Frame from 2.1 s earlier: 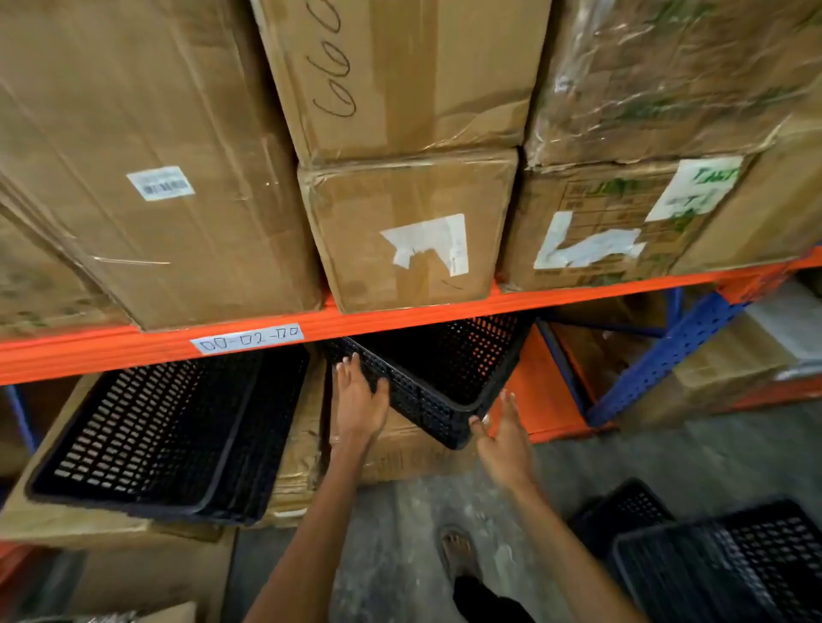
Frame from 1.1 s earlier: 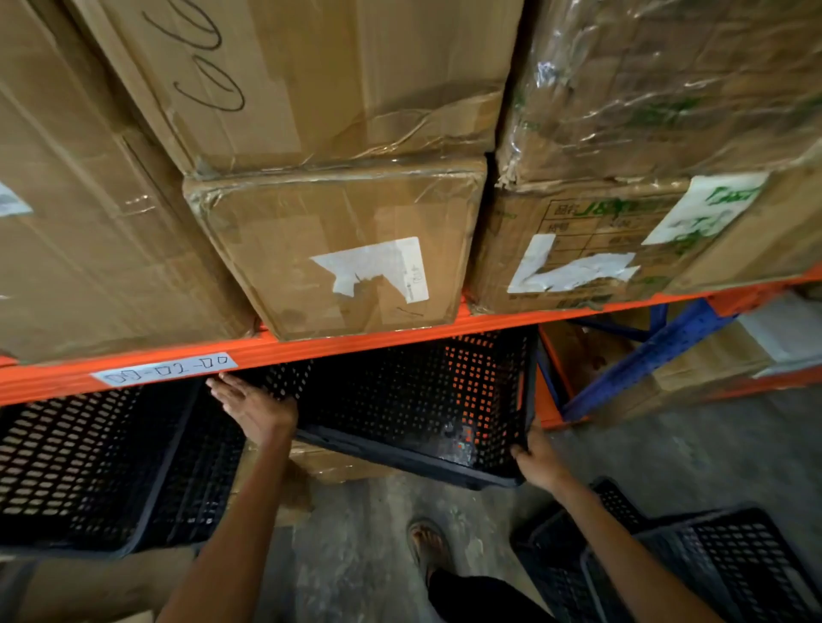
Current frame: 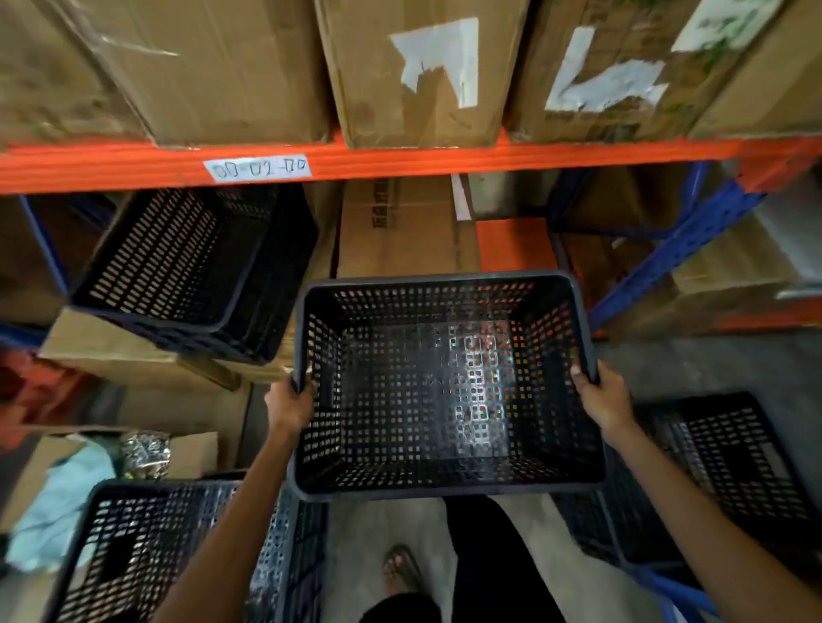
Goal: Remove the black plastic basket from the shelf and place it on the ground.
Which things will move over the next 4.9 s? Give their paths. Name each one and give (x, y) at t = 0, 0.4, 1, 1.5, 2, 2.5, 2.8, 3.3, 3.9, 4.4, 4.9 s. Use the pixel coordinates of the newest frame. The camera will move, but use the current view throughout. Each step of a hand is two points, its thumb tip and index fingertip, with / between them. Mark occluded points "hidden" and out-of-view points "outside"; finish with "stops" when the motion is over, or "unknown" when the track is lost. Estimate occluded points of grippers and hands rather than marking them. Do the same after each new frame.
black plastic basket: (443, 383) (448, 466) (435, 466) (440, 465) (440, 437) stops
black plastic basket: (199, 267) (199, 267) (199, 267) (199, 267) (199, 267) (199, 267) (180, 274) (187, 280) (182, 308) (182, 316) (297, 370)
left hand: (312, 382)/(304, 384) (338, 440)/(328, 440) (366, 454)/(357, 466) (373, 463)/(356, 457) (339, 426)/(323, 405) (181, 348)/(150, 350) (161, 310)/(127, 330) (198, 323)/(160, 334) (94, 394)/(73, 381) (57, 403)/(47, 380) (120, 400)/(112, 370)
right hand: (575, 369)/(574, 368) (563, 439)/(565, 437) (511, 445)/(514, 443) (506, 458)/(519, 442) (423, 394)/(423, 375) (285, 289)/(297, 273) (238, 251)/(269, 237) (247, 269)/(274, 253) (292, 267)/(289, 211) (271, 247)/(276, 241) (441, 312)/(443, 323)

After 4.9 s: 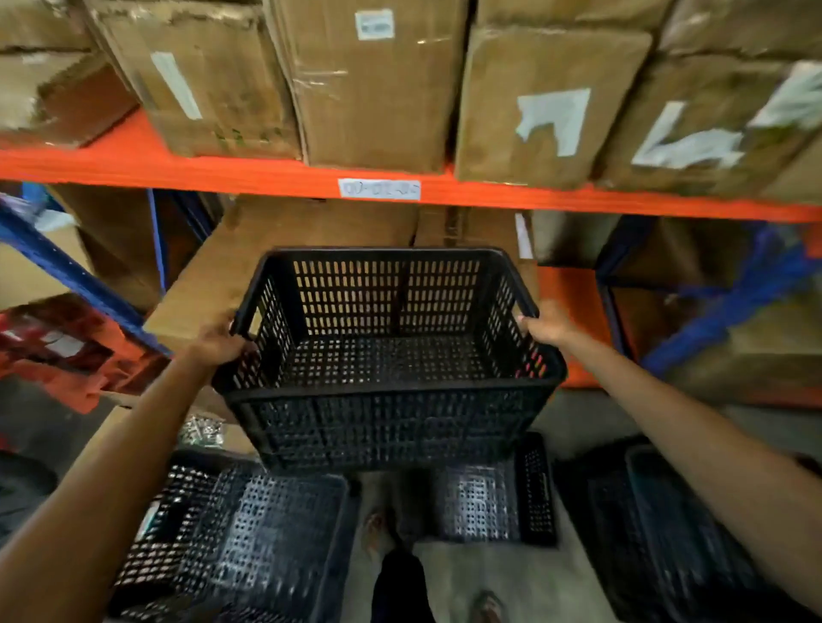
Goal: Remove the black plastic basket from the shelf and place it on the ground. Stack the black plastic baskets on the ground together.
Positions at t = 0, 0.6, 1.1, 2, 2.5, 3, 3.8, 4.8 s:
black plastic basket: (389, 353) (503, 478) (490, 478) (489, 468) (487, 467) (485, 472) (483, 476) (464, 480)
left hand: (253, 352)/(246, 330) (388, 459)/(383, 435) (399, 480)/(392, 462) (399, 483)/(395, 474) (395, 487)/(393, 477) (399, 485)/(386, 462) (395, 465)/(393, 435) (643, 555)/(631, 534)
right hand: (521, 319)/(521, 329) (629, 460)/(631, 466) (588, 478)/(589, 480) (582, 477)/(591, 485) (581, 478)/(592, 481) (578, 485)/(591, 465) (572, 475)/(581, 448) (797, 591)/(812, 568)

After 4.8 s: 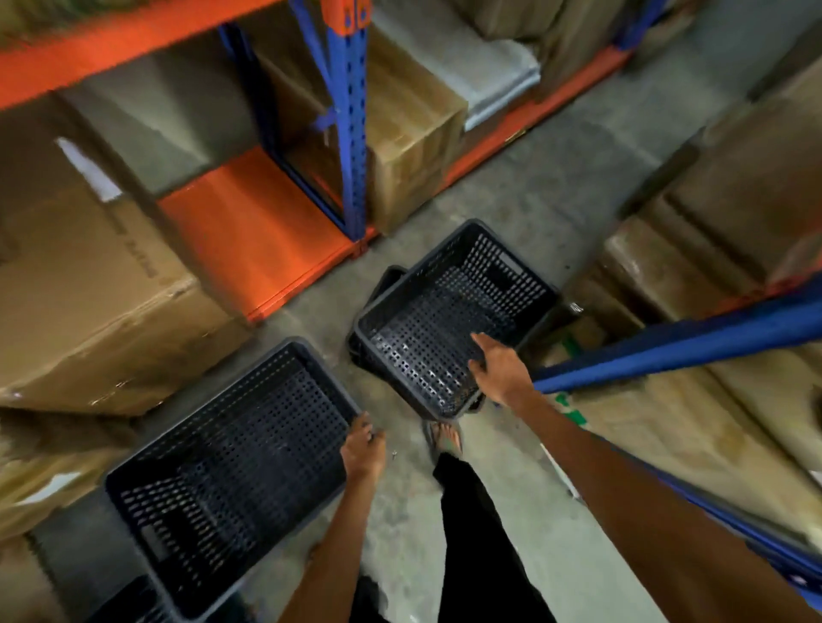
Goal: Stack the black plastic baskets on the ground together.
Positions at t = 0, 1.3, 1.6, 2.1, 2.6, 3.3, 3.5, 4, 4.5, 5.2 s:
black plastic basket: (456, 317) (456, 294) (397, 297) (280, 421) (252, 450) (245, 456) (240, 450) (246, 459) (245, 457) (238, 467)
left hand: (378, 432)/(368, 416) (370, 323)/(354, 331) (273, 351)/(251, 362) (82, 555)/(61, 563) (40, 593)/(33, 609) (36, 592)/(32, 610) (34, 582)/(31, 592) (34, 597)/(42, 619) (47, 588)/(43, 600) (33, 599)/outside
right hand: (473, 362)/(477, 332) (566, 210)/(564, 202) (520, 214)/(514, 196) (380, 330)/(385, 315) (331, 362)/(339, 351) (319, 370)/(328, 357) (315, 366)/(327, 352) (325, 374)/(335, 363) (329, 373)/(337, 361) (319, 377)/(304, 333)

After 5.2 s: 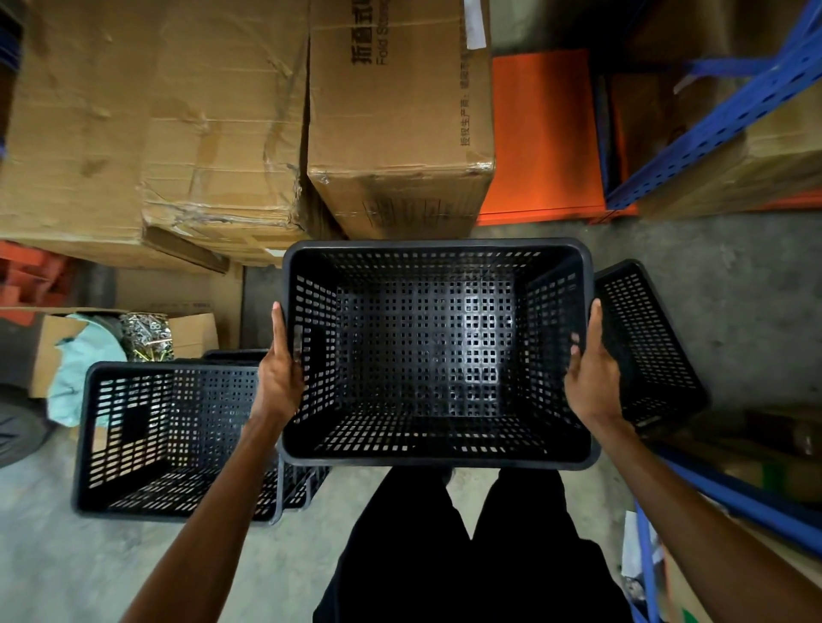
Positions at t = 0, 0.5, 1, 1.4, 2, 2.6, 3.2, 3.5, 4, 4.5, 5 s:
black plastic basket: (438, 353) (438, 354) (437, 359) (436, 356) (436, 430) stops
black plastic basket: (645, 344) (645, 344) (645, 344) (645, 344) (645, 344) (626, 348) (663, 337) (790, 304) outside (694, 465) (499, 460)
left hand: (306, 349)/(271, 306) (290, 362)/(285, 306) (285, 364)/(285, 307) (290, 366)/(294, 306) (706, 311)/(711, 289) (582, 298)/(575, 266) (619, 270)/(605, 264) (719, 213)/(696, 199) outside (288, 456)/(213, 413) (88, 514)/(58, 480)
right hand: (578, 348)/(604, 304) (571, 350)/(590, 305) (571, 355)/(589, 305) (565, 339)/(589, 302) (713, 424)/(722, 403) (649, 417)/(661, 434) (741, 415)/(732, 430) outside outside outside outside

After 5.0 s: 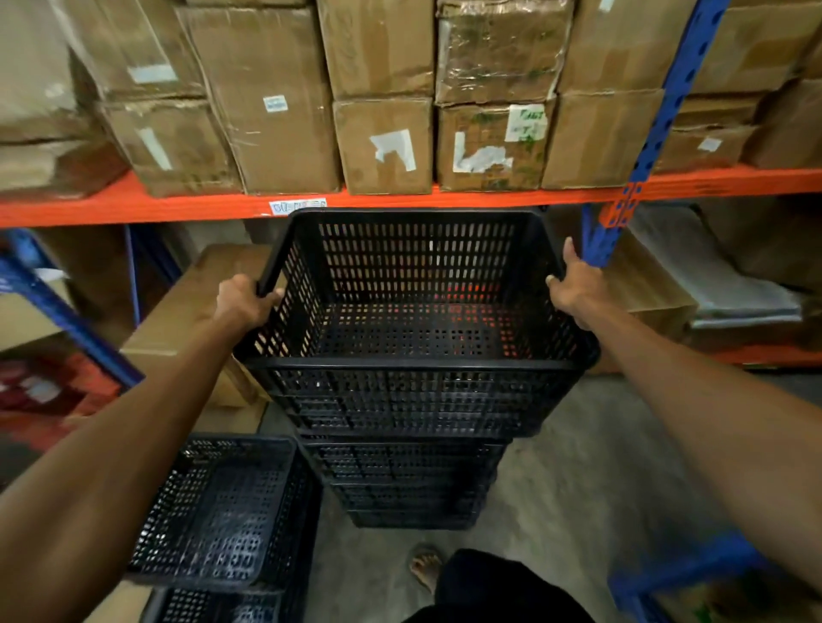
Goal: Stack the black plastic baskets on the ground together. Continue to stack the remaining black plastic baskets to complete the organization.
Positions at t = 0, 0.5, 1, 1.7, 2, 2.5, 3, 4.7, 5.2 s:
black plastic basket: (417, 321) (402, 326) (400, 320) (403, 312) (404, 308) (402, 314) (405, 312) (393, 402) (393, 402)
black plastic basket: (216, 511) (216, 511) (216, 511) (216, 511) (216, 511) (216, 511) (216, 511) (208, 499) (117, 536)
left hand: (281, 290)/(261, 299) (288, 316)/(274, 324) (293, 309)/(281, 315) (295, 302)/(285, 311) (298, 301)/(284, 310) (309, 314)/(290, 273) (313, 317)/(292, 275) (116, 504)/(107, 511) unknown
right hand: (550, 275)/(571, 238) (516, 296)/(522, 265) (513, 294)/(521, 265) (515, 289)/(521, 261) (514, 286)/(519, 259) (501, 307)/(518, 273) (489, 307)/(520, 274) (272, 514)/(284, 522) (225, 458)/(250, 443)

